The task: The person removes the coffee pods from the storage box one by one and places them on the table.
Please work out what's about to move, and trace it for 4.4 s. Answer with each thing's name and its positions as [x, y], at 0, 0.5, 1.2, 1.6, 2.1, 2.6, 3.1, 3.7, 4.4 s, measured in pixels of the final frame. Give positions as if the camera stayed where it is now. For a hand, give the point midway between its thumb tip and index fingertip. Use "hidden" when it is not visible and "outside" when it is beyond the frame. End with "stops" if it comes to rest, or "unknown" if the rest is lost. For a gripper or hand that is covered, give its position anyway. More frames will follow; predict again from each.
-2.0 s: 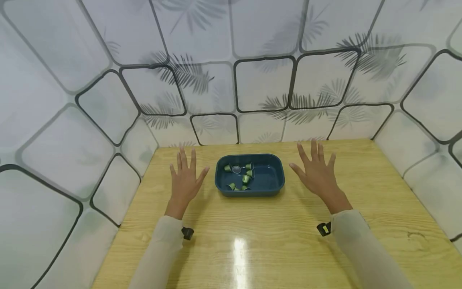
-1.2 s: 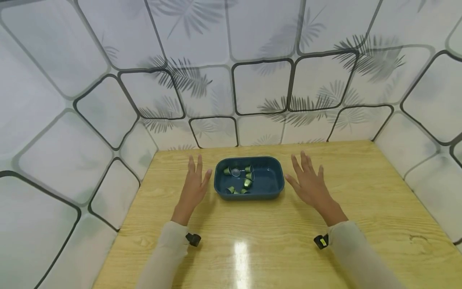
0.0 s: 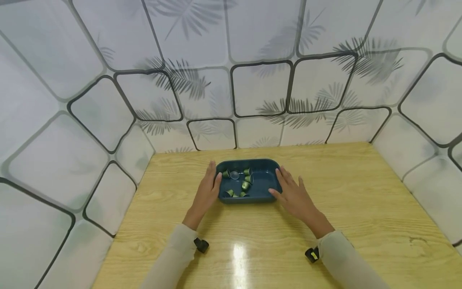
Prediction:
right hand: [274, 180] [272, 184] [272, 183] [268, 181] [255, 178] [249, 177] [247, 178] [248, 179] [252, 184]

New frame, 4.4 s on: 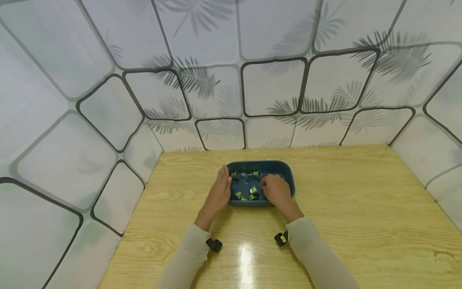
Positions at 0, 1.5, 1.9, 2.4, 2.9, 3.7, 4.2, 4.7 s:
green coffee pod with silver lid: hidden [267, 186] [266, 185] [265, 179] [272, 177] [295, 177] [311, 178] [319, 183]
right hand: [261, 187] [267, 190] [268, 189] [263, 180] [271, 177] [293, 177] [308, 178] [316, 184]

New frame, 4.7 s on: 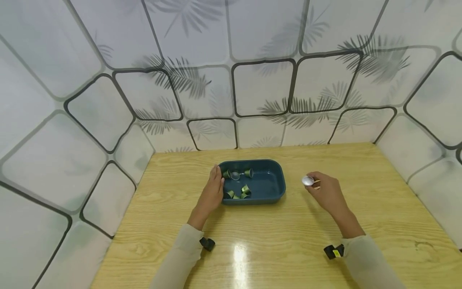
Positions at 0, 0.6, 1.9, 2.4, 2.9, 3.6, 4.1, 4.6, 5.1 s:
right hand: [306, 181] [309, 186] [308, 190] [310, 188] [306, 183] [287, 178] [271, 180] [261, 185] [255, 185]

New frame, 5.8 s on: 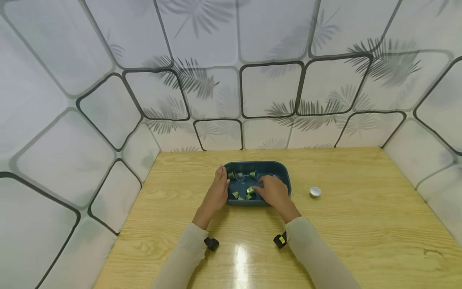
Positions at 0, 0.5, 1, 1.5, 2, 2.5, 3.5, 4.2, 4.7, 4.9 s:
green coffee pod with silver lid: [250, 190] [250, 190] [253, 187] [254, 186] [256, 185] [256, 185] [259, 183] [261, 184] [265, 182] [267, 185]
right hand: [255, 185] [252, 186] [251, 190] [252, 191] [255, 186] [256, 185] [257, 183] [259, 184] [264, 183] [266, 185]

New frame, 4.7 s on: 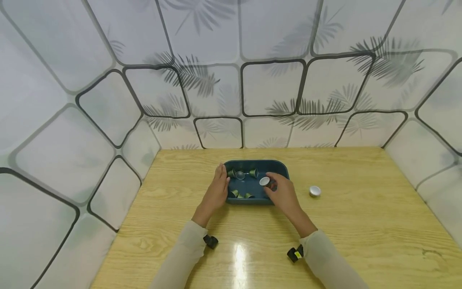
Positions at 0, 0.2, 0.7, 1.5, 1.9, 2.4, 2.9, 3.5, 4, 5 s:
green coffee pod with silver lid: [265, 181] [267, 184] [271, 184] [280, 187] [285, 190] [294, 189] [303, 189] [315, 188] [326, 187] [332, 186]
right hand: [264, 181] [266, 183] [270, 184] [280, 187] [285, 189] [293, 189] [301, 190] [314, 188] [324, 186] [329, 186]

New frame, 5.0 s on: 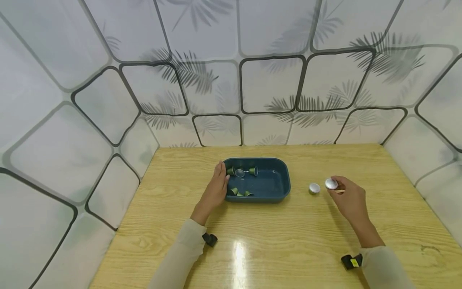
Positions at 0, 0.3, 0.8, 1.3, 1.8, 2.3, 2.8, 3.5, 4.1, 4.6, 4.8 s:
right hand: [329, 184] [329, 186] [326, 188] [326, 188] [325, 190] [330, 190] [336, 186] [316, 181] [301, 180] [289, 177] [284, 179]

